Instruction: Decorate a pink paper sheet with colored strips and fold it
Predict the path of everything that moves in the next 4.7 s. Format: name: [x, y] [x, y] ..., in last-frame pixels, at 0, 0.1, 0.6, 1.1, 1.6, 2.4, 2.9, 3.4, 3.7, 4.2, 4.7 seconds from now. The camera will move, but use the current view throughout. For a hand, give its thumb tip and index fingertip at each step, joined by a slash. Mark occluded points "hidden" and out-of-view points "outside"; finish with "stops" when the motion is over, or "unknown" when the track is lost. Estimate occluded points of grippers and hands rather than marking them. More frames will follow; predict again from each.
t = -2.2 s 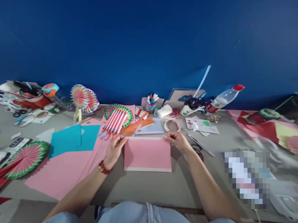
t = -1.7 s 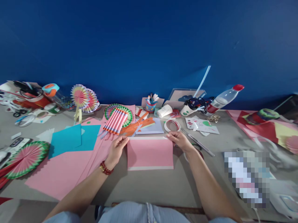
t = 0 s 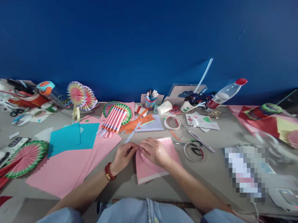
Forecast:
right hand: [142, 148]/[140, 148] [142, 148]/[140, 148] [142, 148]/[139, 149] [143, 147]/[144, 154] stops

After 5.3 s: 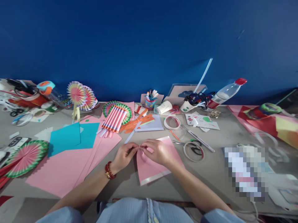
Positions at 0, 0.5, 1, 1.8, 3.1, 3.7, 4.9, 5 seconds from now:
pink paper sheet: [158, 161] [158, 161] [155, 159] [150, 156] [157, 157] [150, 155] stops
white tape backing strip: [157, 139] [157, 139] [150, 141] hidden [187, 131] [187, 131] hidden hidden
white tape backing strip: [159, 176] [159, 177] [157, 173] [151, 172] [157, 171] [151, 169] stops
left hand: [138, 148]/[139, 150] [138, 148]/[138, 151] [135, 145]/[134, 149] [130, 140]/[130, 143] [135, 167]/[132, 172] [130, 171]/[126, 176] stops
right hand: [143, 148]/[141, 148] [143, 149]/[142, 150] [154, 141]/[153, 143] unknown

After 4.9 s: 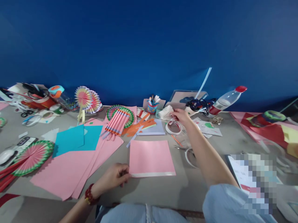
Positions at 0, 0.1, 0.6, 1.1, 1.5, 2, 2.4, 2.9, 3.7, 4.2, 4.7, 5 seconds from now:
pink paper sheet: [151, 158] [151, 158] [151, 157] [151, 157] [151, 157] [150, 156] [151, 156] [151, 156] [151, 155] [152, 155] [153, 152] [154, 152]
white tape backing strip: [153, 175] [153, 174] [153, 172] [153, 172] [152, 171] [152, 172] [153, 171] [152, 171] [152, 171] [154, 170] [170, 166] [170, 166]
white paper cup: [166, 112] [166, 112] [165, 116] [167, 117] [178, 115] [169, 120] stops
left hand: [132, 175]/[127, 180] [132, 175]/[127, 179] [132, 174]/[128, 178] [132, 173]/[128, 177] [132, 172]/[128, 177] [133, 171]/[127, 177] [133, 172]/[128, 176] [133, 171]/[128, 176] [132, 172]/[128, 176] [136, 172]/[131, 177] [138, 168]/[135, 175] [138, 167]/[136, 174]
right hand: [169, 111]/[172, 112] [168, 110]/[172, 113] [169, 121]/[168, 122] [170, 122]/[171, 124] [185, 121]/[184, 122] [174, 124]/[173, 125] [176, 125]/[174, 123] [172, 118]/[171, 121] [169, 122]/[172, 123] [160, 142]/[158, 143] [142, 170]/[141, 171] [141, 170]/[140, 171]

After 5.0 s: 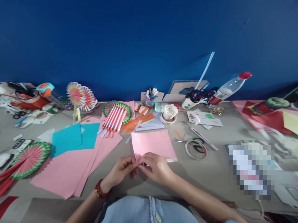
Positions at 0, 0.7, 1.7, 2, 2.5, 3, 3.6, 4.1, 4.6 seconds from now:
white tape backing strip: [170, 160] [171, 160] [171, 162] [174, 166] [141, 161] [141, 161] hidden hidden hidden
left hand: [138, 163]/[136, 170] [138, 164]/[136, 171] [140, 163]/[136, 170] [141, 159]/[138, 166] [139, 158]/[138, 162] stops
right hand: [141, 166]/[140, 167] [143, 167]/[141, 170] [143, 166]/[143, 168] [144, 162]/[143, 164] [142, 159]/[142, 160] stops

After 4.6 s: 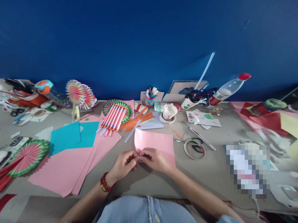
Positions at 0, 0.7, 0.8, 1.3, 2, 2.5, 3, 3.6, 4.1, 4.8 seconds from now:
pink paper sheet: [155, 147] [155, 147] [155, 147] [154, 147] [154, 148] [154, 148] [154, 148] [154, 148] [154, 148] [148, 144]
white tape backing strip: hidden hidden hidden hidden [140, 161] [140, 161] [140, 162] [140, 161] [140, 161] [157, 147]
left hand: [136, 161]/[136, 162] [138, 160]/[136, 162] [137, 160]/[136, 162] [136, 161]/[135, 163] [138, 160]/[137, 164] [139, 161]/[137, 164] [139, 158]/[136, 163] [139, 158]/[136, 163] [139, 159]/[136, 164] [129, 159]/[127, 165]
right hand: [139, 158]/[141, 161] [140, 157]/[140, 160] [139, 158]/[141, 161] [139, 158]/[141, 162] [143, 160]/[143, 164] [143, 160]/[143, 164] [142, 160]/[141, 165] [142, 160]/[143, 164] [141, 160]/[142, 165] [164, 143]/[163, 146]

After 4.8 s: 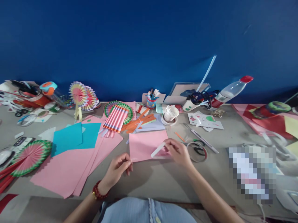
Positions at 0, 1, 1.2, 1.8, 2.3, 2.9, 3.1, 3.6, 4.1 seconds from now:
white tape backing strip: [158, 149] [174, 148] [172, 150] [168, 110] [169, 112] [170, 112] [169, 112] [183, 117] [197, 121]
left hand: [131, 160]/[128, 167] [128, 165]/[125, 172] [128, 165]/[125, 171] [128, 165]/[125, 171] [122, 164]/[121, 169] [138, 161]/[139, 159] [139, 160]/[139, 159] [137, 157]/[139, 156] [138, 156]/[140, 156]
right hand: [165, 145]/[164, 148] [176, 148]/[175, 145] [173, 154]/[170, 148] [169, 111]/[167, 108] [171, 112]/[169, 110] [171, 113]/[168, 113] [172, 115]/[169, 112] [181, 111]/[181, 103] [184, 137]/[193, 139]

